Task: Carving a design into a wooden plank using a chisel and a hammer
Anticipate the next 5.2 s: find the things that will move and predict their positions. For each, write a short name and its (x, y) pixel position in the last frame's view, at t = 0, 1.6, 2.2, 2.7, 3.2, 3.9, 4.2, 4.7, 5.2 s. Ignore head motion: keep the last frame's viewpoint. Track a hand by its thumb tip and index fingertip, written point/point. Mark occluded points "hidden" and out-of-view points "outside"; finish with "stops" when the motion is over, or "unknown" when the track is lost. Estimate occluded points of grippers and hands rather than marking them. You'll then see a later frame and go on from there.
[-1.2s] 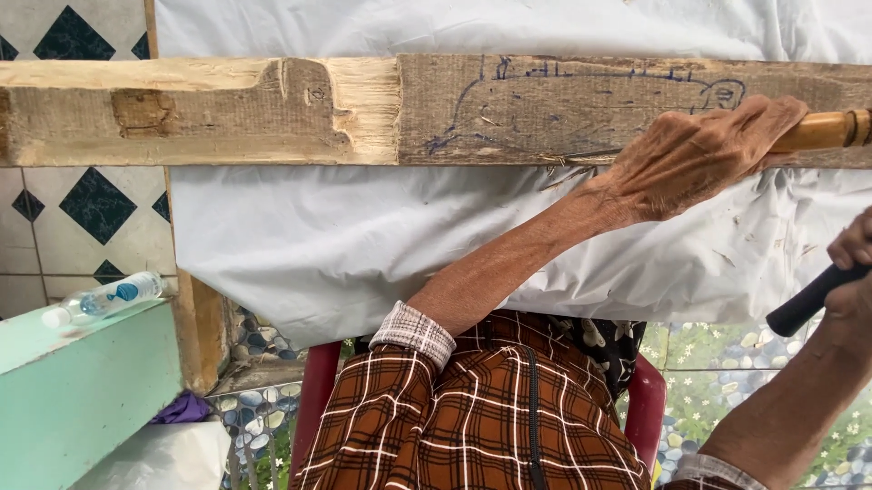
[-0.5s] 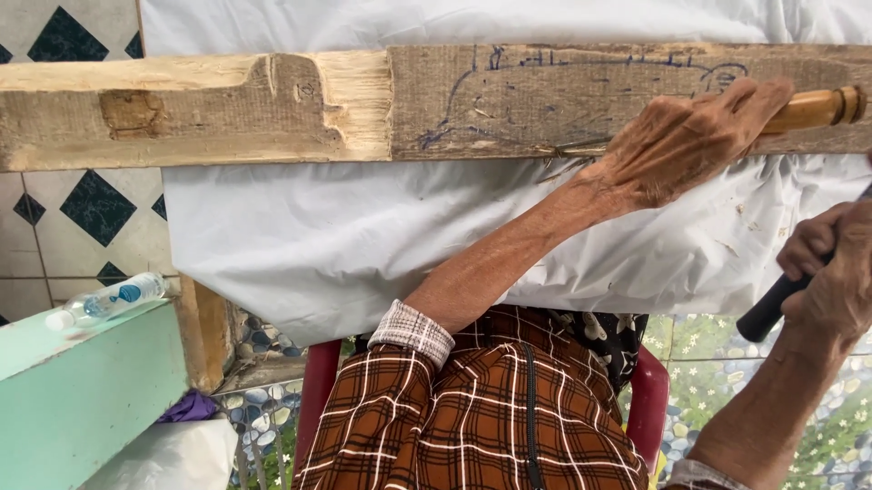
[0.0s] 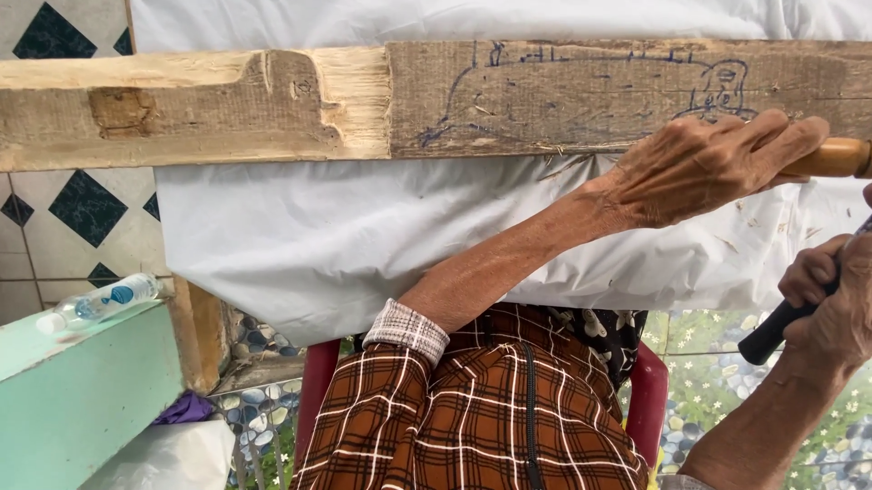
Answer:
wooden-handled chisel: (729, 154) (716, 121) (712, 125) (726, 132) (719, 130) (708, 190) (697, 205) (658, 222) (551, 28)
claw hammer with black grip: (835, 267) (841, 262) (840, 273) (841, 272) (842, 272) (788, 262) (764, 273) (758, 241) (726, 150)
left hand: (773, 140)/(808, 123) (774, 121)/(785, 71) (767, 124)/(780, 81) (794, 144)/(782, 106) (796, 142)/(793, 99) (739, 180)/(764, 189) (728, 200)/(752, 209) (704, 231)/(721, 241) (634, 2)/outside
right hand: (854, 236)/(831, 246) (854, 244)/(860, 248) (857, 238)/(871, 247) unknown

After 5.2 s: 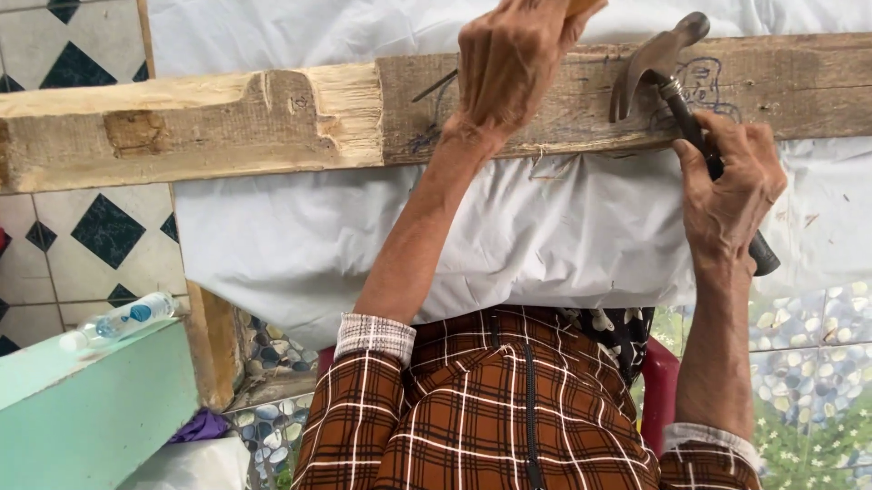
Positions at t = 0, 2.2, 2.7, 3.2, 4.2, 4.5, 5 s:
wooden-handled chisel: (520, 37) hidden hidden (503, 44) (658, 185) (660, 177) (671, 156)
claw hammer with black grip: (703, 143) (687, 139) stops
right hand: (678, 137)/(700, 112) (634, 110)/(618, 113) (603, 130)/(580, 118) (625, 156)/(599, 181) (686, 133)/(691, 122) (686, 138)/(691, 123) (691, 143)/(705, 120)

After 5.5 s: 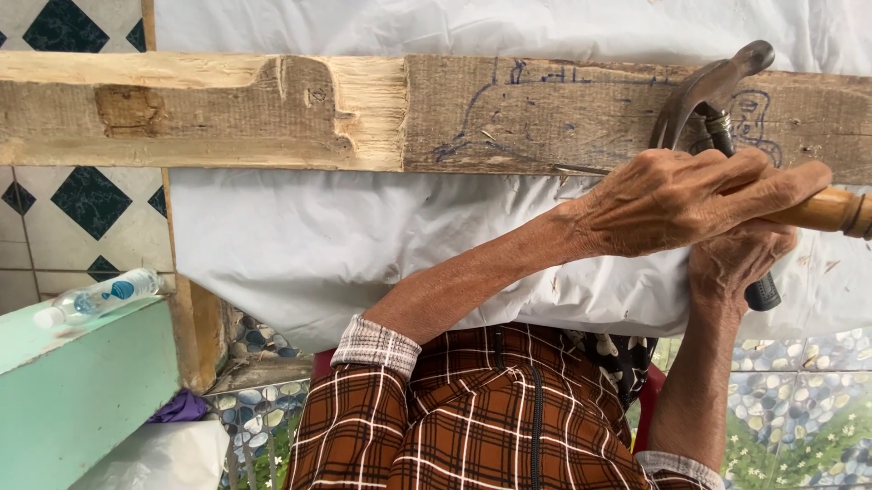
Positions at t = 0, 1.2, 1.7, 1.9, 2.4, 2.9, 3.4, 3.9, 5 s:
wooden-handled chisel: (722, 193) (704, 165) (699, 162) (694, 157) (685, 159) (677, 163) (673, 159) (658, 158) (650, 152)
claw hammer with black grip: (730, 166) hidden (813, 256) (826, 312) (801, 258) (813, 283) (800, 298) (776, 257) (761, 250)
left hand: (772, 185)/(809, 182) (770, 171)/(787, 131) (734, 157)/(774, 128) (731, 149)/(774, 127) (706, 143)/(762, 127) (707, 146)/(750, 126) (704, 142)/(748, 121) (685, 142)/(729, 122) (691, 142)/(714, 122)

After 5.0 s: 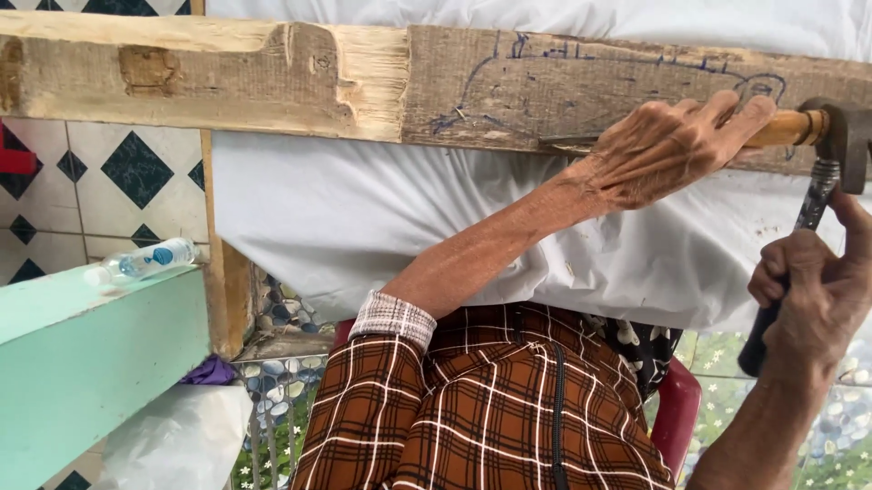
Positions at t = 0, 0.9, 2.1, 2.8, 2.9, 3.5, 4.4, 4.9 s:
wooden-handled chisel: (687, 133) (672, 209) (718, 135) (714, 140) (714, 141) (706, 135) (704, 113) (704, 128)
claw hammer with black grip: (803, 235) (785, 276) (768, 268) (775, 262) (775, 262) (773, 262) (818, 278) (801, 271)
left hand: (732, 123)/(759, 101) (713, 214)/(740, 219) (796, 144)/(803, 93) (782, 135)/(816, 104) (774, 127)/(818, 105) (790, 131)/(809, 89) (792, 114)/(801, 61) (775, 110)/(804, 75)
right hand: (799, 234)/(834, 189) (785, 274)/(824, 240) (769, 263)/(791, 243) (770, 263)/(800, 239) (771, 264)/(800, 240) (770, 263)/(799, 237) (822, 281)/(834, 269) (803, 273)/(840, 243)

